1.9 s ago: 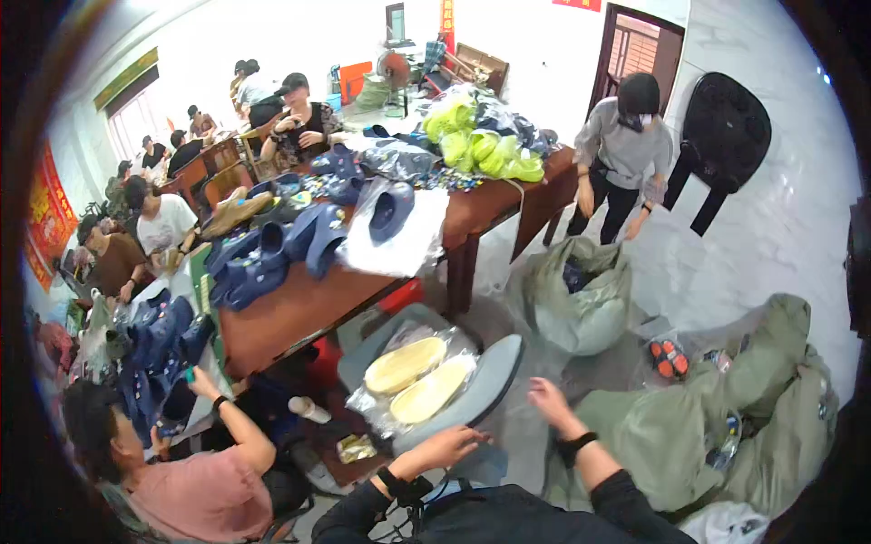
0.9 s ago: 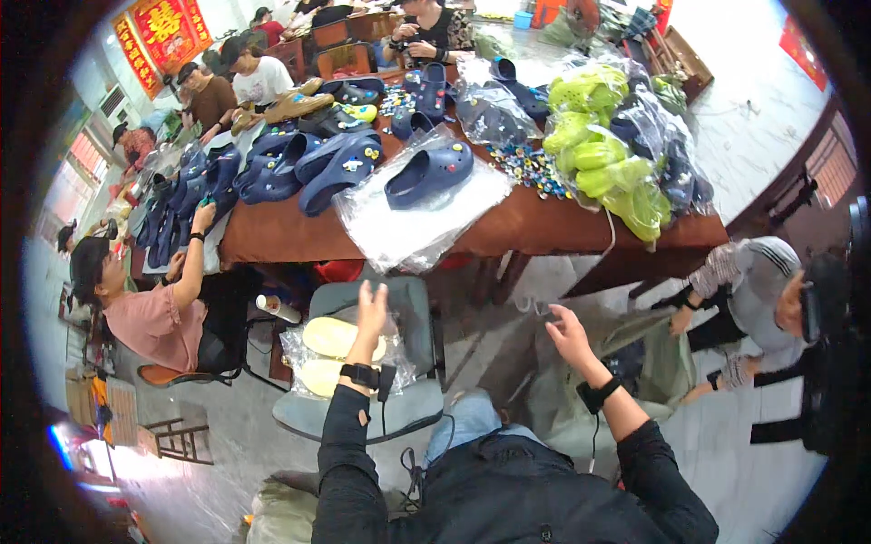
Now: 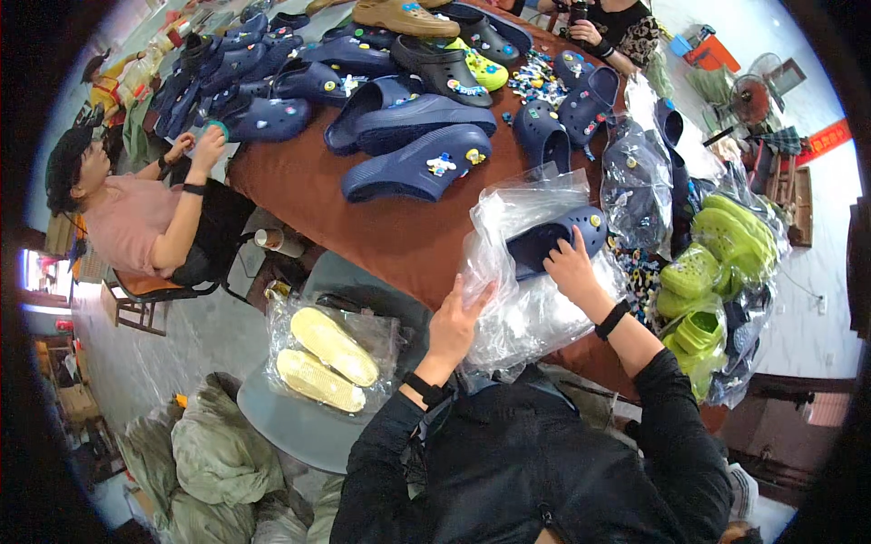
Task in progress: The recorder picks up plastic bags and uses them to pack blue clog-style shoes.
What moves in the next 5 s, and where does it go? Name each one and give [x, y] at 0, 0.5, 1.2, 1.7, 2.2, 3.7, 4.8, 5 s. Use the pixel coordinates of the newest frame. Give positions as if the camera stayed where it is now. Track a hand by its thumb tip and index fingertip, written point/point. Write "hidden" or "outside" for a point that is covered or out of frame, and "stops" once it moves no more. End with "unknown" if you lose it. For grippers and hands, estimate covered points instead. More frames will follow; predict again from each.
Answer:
stack of clear plastic bags: [533, 288] [480, 269] [458, 266] [482, 268] [472, 276] [472, 270] [467, 258] [487, 254]
navy clog with charms: [558, 241] [542, 246] [607, 244] [625, 256] stops
navy clog with charms: [683, 183] [683, 183] [683, 183] [689, 182] [670, 172] [677, 165] [695, 162] [695, 162]
left hand: [469, 310]/[491, 283] [459, 284]/[424, 255] [407, 268]/[404, 246] [407, 273]/[395, 254] [407, 282]/[394, 269] [402, 271]/[394, 256] [400, 256]/[399, 246] [411, 256]/[408, 245]
right hand: [554, 266]/[555, 266] [535, 276]/[538, 276] [567, 237]/[566, 233] [668, 165]/[675, 153] [650, 172]/[657, 161] [663, 198]/[664, 196] [609, 228]/[603, 201] [621, 236]/[618, 219]

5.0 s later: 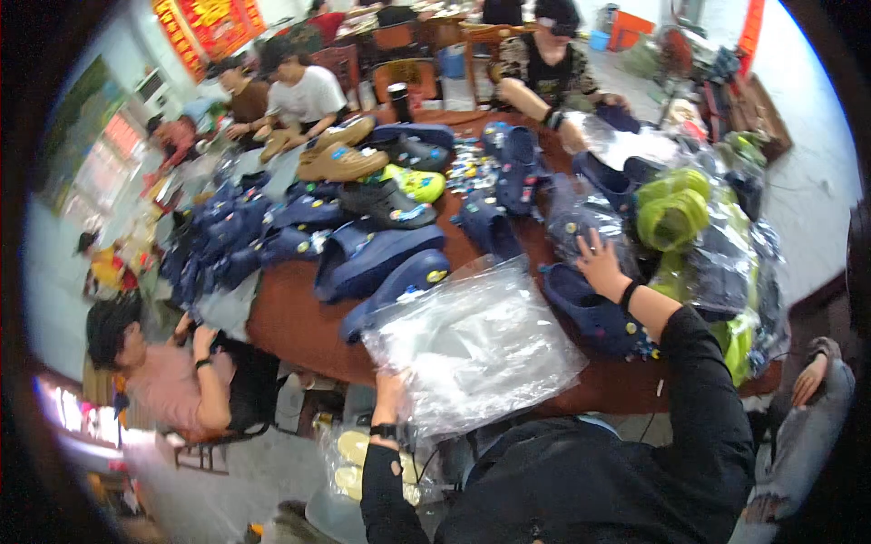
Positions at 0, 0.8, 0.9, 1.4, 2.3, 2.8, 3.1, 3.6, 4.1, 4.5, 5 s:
stack of clear plastic bags: [474, 347] [462, 359] [457, 367] [465, 357] [462, 356] [453, 379] [470, 384] stops
navy clog with charms: [604, 180] [574, 176] [559, 174] [565, 175] hidden hidden hidden hidden hidden hidden hidden
stack of clear plastic bags: [619, 143] [619, 143] [619, 143] [619, 143] [619, 143] [501, 220] [488, 230] [503, 231] [467, 372] stops
left hand: [408, 375]/[402, 367] [395, 392]/[390, 383] [389, 393]/[386, 388] [399, 387]/[397, 381] [396, 385]/[394, 383] [390, 399]/[384, 389] [408, 401]/[406, 392] [409, 401]/[404, 392] [413, 424]/[417, 414] [385, 434]/[395, 418] [407, 430]/[415, 429]
right hand: [584, 275]/[574, 261] [570, 179]/[582, 174] [579, 178]/[590, 173] [591, 169]/[605, 170] [630, 116]/[632, 103] [535, 169]/[551, 152] [533, 196]/[522, 196] [572, 191]/[549, 192] [513, 391]/[511, 390] [502, 399]/[505, 400] [524, 420]/[541, 426]

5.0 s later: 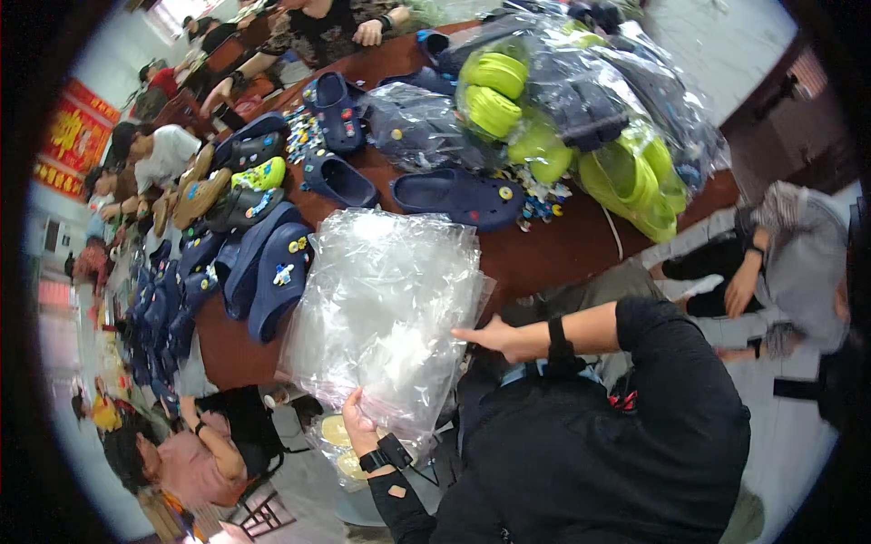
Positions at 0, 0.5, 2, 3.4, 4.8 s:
stack of clear plastic bags: [385, 324] [379, 324] outside [194, 533] [113, 365]
stack of clear plastic bags: [386, 316] [372, 321] outside [187, 534] [114, 359]
left hand: [359, 387]/[367, 383] [395, 387]/[377, 382] outside outside [132, 403]/[133, 392]
right hand: [448, 334]/[483, 332] [430, 298]/[425, 310] outside [207, 530]/[207, 527] [126, 380]/[125, 375]

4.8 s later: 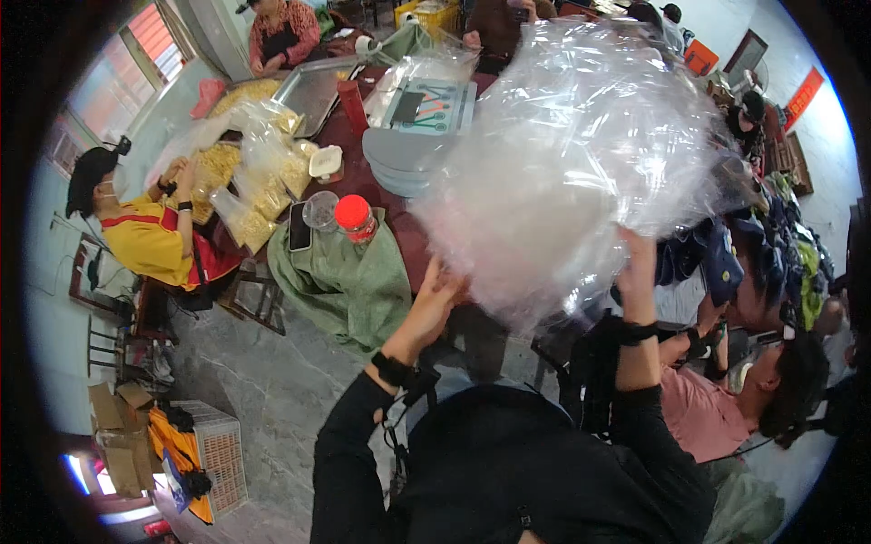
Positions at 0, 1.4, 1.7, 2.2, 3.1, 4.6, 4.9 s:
stack of clear plastic bags: [578, 170] [476, 256] [462, 240] [458, 240] [462, 224] [457, 215] [457, 215]
stack of clear plastic bags: [578, 163] [477, 251] [463, 235] [459, 236] [463, 219] [458, 211] [458, 211]
left hand: [460, 279]/[454, 254] [411, 249]/[429, 257] [419, 247]/[419, 246] [423, 248]/[409, 230] [424, 246]/[421, 228] [389, 198]/[400, 196] [364, 207]/[373, 207]
right hand: [618, 233]/[613, 222] [531, 280]/[532, 280] [505, 267]/[514, 253] [498, 269]/[516, 252] [443, 239]/[456, 218] [453, 235]/[459, 212] [440, 233]/[446, 210]

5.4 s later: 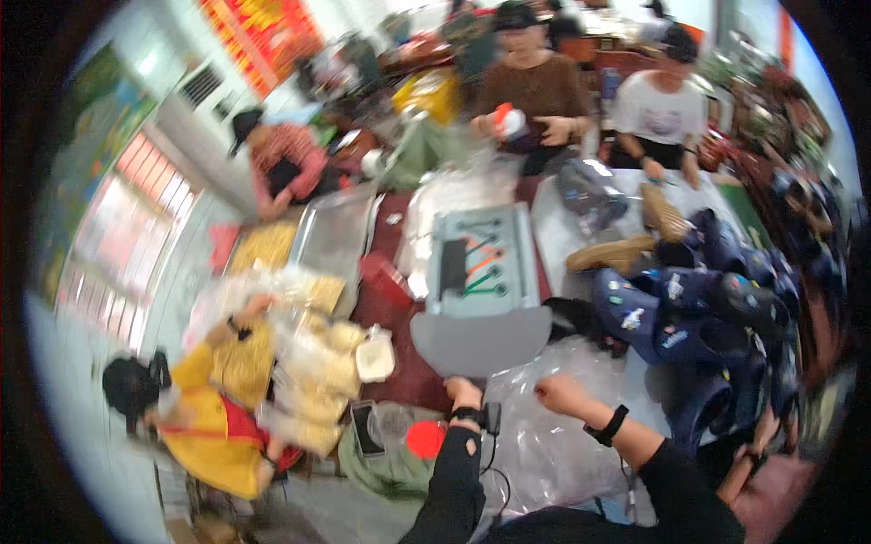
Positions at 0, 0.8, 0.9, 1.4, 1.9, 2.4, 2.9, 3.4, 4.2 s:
left hand: [449, 368]/[458, 363] [448, 370]/[459, 361] [447, 371]/[457, 363] [446, 380]/[453, 369] [437, 376]/[447, 362] [436, 371]/[454, 360] [430, 362]/[448, 356] [445, 371]/[461, 367] [440, 373]/[454, 373]
right hand: [537, 397]/[543, 391] [560, 325]/[564, 323] [553, 326]/[554, 330] [534, 322]/[528, 330] [536, 323]/[523, 328] [510, 419]/[511, 393] [496, 408]/[497, 385] [536, 415]/[541, 387] [565, 406]/[600, 381]

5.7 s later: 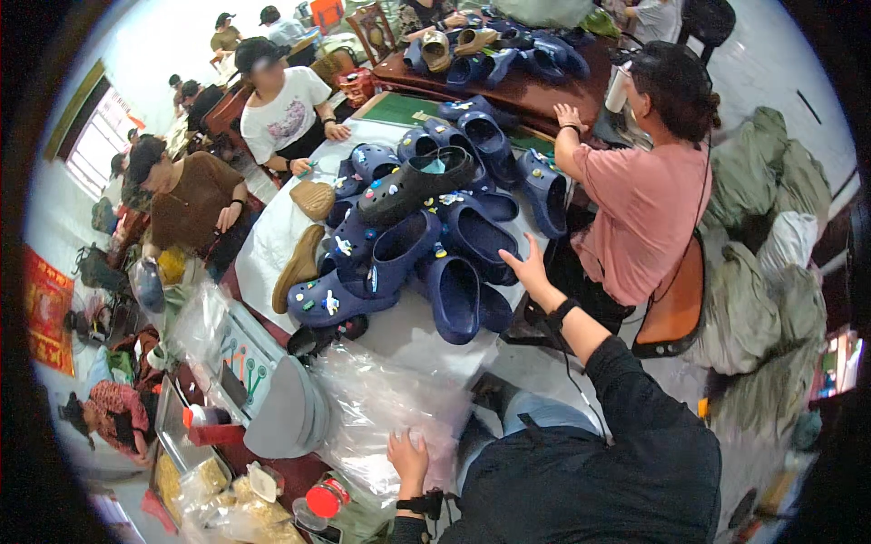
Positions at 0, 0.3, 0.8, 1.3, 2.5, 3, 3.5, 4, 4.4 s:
navy clog with charms: [453, 292] [453, 292] [409, 309] [358, 323] [365, 319] stops
small wooden stool: hidden hidden hidden [658, 468] [670, 468] [644, 485] [620, 457] [573, 436] [539, 423]
left hand: [423, 441]/[405, 430] [450, 360]/[421, 338] [391, 339]/[385, 331] [318, 356]/[308, 355] [443, 432]/[412, 413] [475, 437]/[466, 417] [496, 478]/[492, 470] [443, 490]/[442, 485] [433, 482]/[433, 477]
right hand: [502, 253]/[527, 231] [495, 249]/[497, 239] [454, 268]/[472, 250] [460, 275]/[472, 266] [633, 478]/[634, 475] [616, 501]/[618, 501] [589, 479]/[590, 476] [552, 469]/[554, 466] [523, 456]/[522, 456]

